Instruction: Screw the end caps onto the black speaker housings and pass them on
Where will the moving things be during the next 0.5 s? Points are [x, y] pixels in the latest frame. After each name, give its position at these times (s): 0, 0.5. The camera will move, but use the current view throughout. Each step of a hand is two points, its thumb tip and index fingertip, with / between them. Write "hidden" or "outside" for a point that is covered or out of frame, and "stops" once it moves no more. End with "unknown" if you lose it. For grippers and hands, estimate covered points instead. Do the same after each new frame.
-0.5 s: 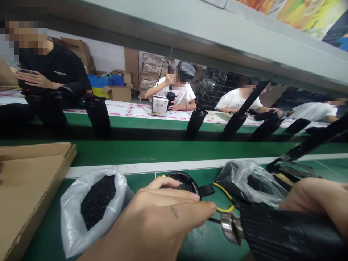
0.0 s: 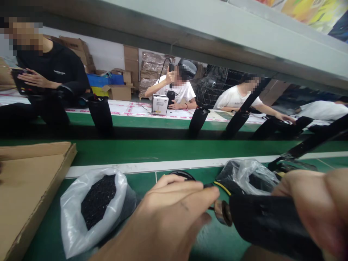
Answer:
black speaker housing: [182, 178] [182, 197]
left hand: [206, 222]/[219, 194] [190, 229]/[187, 174]

